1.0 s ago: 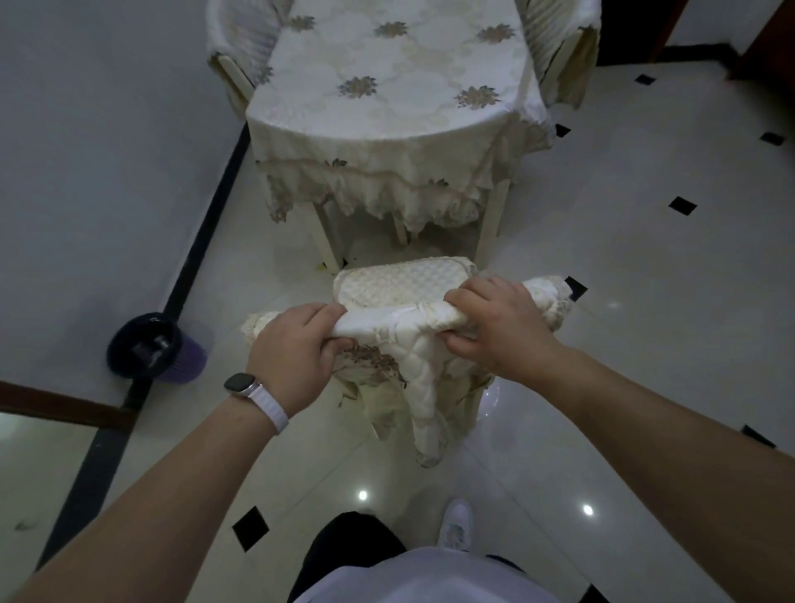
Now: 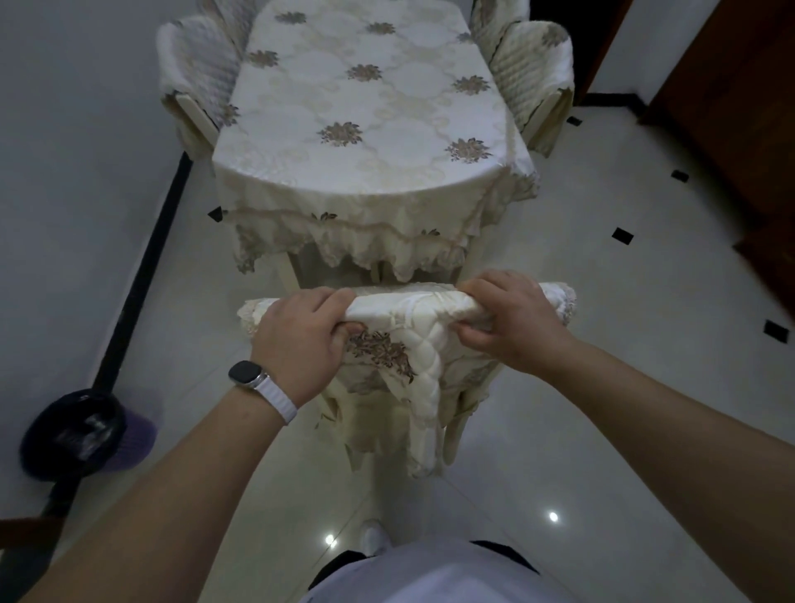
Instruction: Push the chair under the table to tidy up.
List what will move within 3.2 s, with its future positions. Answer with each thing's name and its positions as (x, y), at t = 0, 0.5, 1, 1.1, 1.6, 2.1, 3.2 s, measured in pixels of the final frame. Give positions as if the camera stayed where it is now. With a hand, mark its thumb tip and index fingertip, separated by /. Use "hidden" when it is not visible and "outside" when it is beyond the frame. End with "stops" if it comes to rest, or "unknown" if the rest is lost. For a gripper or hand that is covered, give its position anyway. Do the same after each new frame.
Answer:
dining chair with cream quilted cover: (404, 342) (409, 318) (446, 279) (448, 275) (429, 250) (400, 241) (394, 280)
left hand: (353, 320)/(345, 300) (366, 302)/(357, 283) (405, 267)/(396, 255) (404, 261)/(396, 250) (384, 236)/(383, 223) (361, 233)/(360, 222) (364, 273)/(358, 259)
right hand: (458, 325)/(459, 296) (459, 296)/(462, 273) (489, 257)/(488, 239) (488, 254)/(485, 238) (462, 234)/(461, 224) (437, 231)/(440, 219) (443, 277)/(444, 259)

